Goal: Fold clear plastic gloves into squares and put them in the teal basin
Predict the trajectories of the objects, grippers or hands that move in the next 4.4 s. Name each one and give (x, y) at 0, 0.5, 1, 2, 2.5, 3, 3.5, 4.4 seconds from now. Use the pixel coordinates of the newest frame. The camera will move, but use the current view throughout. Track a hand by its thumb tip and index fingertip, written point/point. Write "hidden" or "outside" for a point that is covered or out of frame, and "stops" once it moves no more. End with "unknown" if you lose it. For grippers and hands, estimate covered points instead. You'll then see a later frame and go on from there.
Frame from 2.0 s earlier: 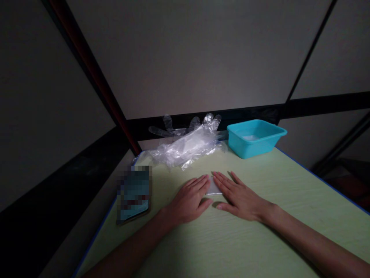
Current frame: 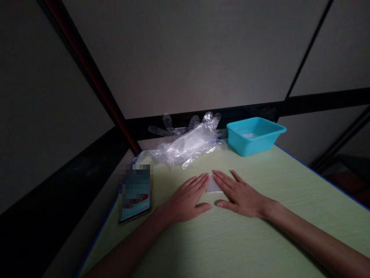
folded clear plastic glove: (215, 183) (215, 184) (215, 183) (218, 183) (217, 183) (217, 181) (220, 187) (220, 191)

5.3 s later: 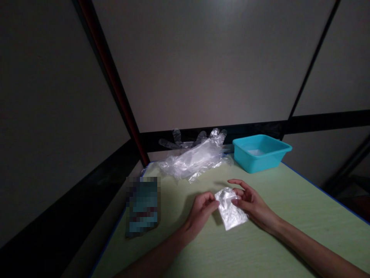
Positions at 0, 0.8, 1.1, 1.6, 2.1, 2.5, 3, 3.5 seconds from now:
folded clear plastic glove: (231, 208) (227, 205) (229, 201) stops
left hand: (220, 203)/(216, 207) (215, 199)/(214, 205) (214, 196)/(215, 203) (218, 200)/(216, 205) (217, 201)/(215, 205) (218, 200)/(219, 206) (220, 203)/(219, 210) (220, 203)/(219, 210)
right hand: (233, 202)/(230, 183) (231, 205)/(228, 198) (233, 202)/(230, 195) stops

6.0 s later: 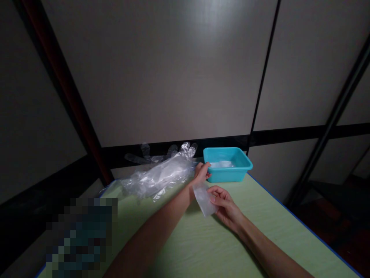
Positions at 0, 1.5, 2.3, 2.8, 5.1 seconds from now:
folded clear plastic glove: (205, 199) (215, 200) (208, 198) (199, 202) hidden
teal plastic basin: (227, 164) (208, 202) (209, 203) (211, 204) (214, 206)
left hand: (208, 161)/(208, 162) (181, 210)/(179, 211) (183, 211)/(179, 213) (184, 211)/(182, 212) (184, 214)/(185, 210)
right hand: (210, 202)/(209, 194) (220, 188)/(215, 192) (215, 191)/(210, 188) (204, 194)/(203, 194) unknown

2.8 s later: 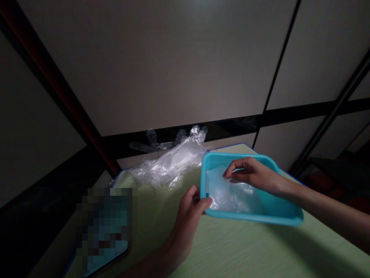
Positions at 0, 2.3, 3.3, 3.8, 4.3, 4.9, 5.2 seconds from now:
folded clear plastic glove: (223, 186) hidden (233, 153) (233, 153) hidden hidden hidden
teal plastic basin: (249, 190) (249, 191) (245, 156) (240, 153) stops
clear plastic glove: hidden hidden hidden hidden hidden (171, 169) (187, 194)
left hand: (211, 197)/(208, 198) (212, 200)/(211, 196) (224, 154)/(219, 158) (220, 152)/(218, 157) (193, 200)/(191, 198) (187, 199)/(184, 190) (185, 198)/(179, 181)

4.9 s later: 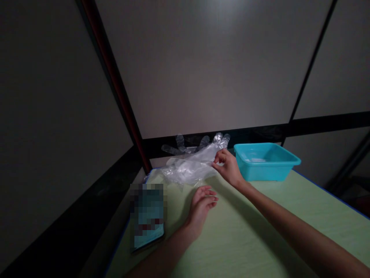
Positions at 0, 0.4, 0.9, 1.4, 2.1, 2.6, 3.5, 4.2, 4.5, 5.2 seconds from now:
clear plastic glove: (198, 169) (214, 193) (227, 186) (219, 188) (237, 212) (235, 232) (261, 256) (266, 259) (264, 259) (255, 245)
left hand: (214, 197)/(210, 189) (211, 197)/(204, 181) (210, 191)/(197, 175) (201, 172)/(193, 167) (256, 252)/(269, 234) (260, 269)/(268, 264) (257, 263)/(255, 233) (264, 275)/(264, 238) unknown
right hand: (213, 164)/(214, 166) (240, 202)/(230, 201) (249, 184)/(249, 184) (244, 191)/(242, 190) outside (252, 235)/(251, 243) (242, 203)/(241, 205) (240, 216)/(230, 191) (246, 192)/(244, 176) (239, 206)/(230, 190)

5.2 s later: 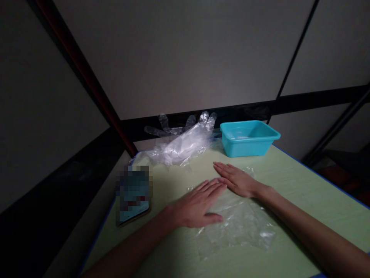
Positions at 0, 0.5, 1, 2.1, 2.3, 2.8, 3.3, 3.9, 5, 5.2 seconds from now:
clear plastic glove: (231, 211) (232, 212) (233, 211) (229, 206) (228, 207) (225, 202) (225, 200) (222, 199) (218, 189) (216, 188)
left hand: (224, 224)/(228, 187) (223, 219)/(220, 185) (222, 220)/(220, 186) (220, 217)/(218, 184) (220, 216)/(217, 183) (215, 217)/(208, 177) (230, 189)/(221, 169) (207, 196)/(199, 175) (203, 185)/(194, 163) (229, 208)/(225, 179)
right hand: (220, 181)/(213, 167) (220, 181)/(213, 167) (222, 179)/(215, 165) (220, 182)/(213, 168) (220, 182)/(213, 168) (219, 180)/(213, 166) (219, 177)/(214, 166) (220, 176)/(214, 164) (236, 182)/(236, 184) (249, 221)/(240, 207)

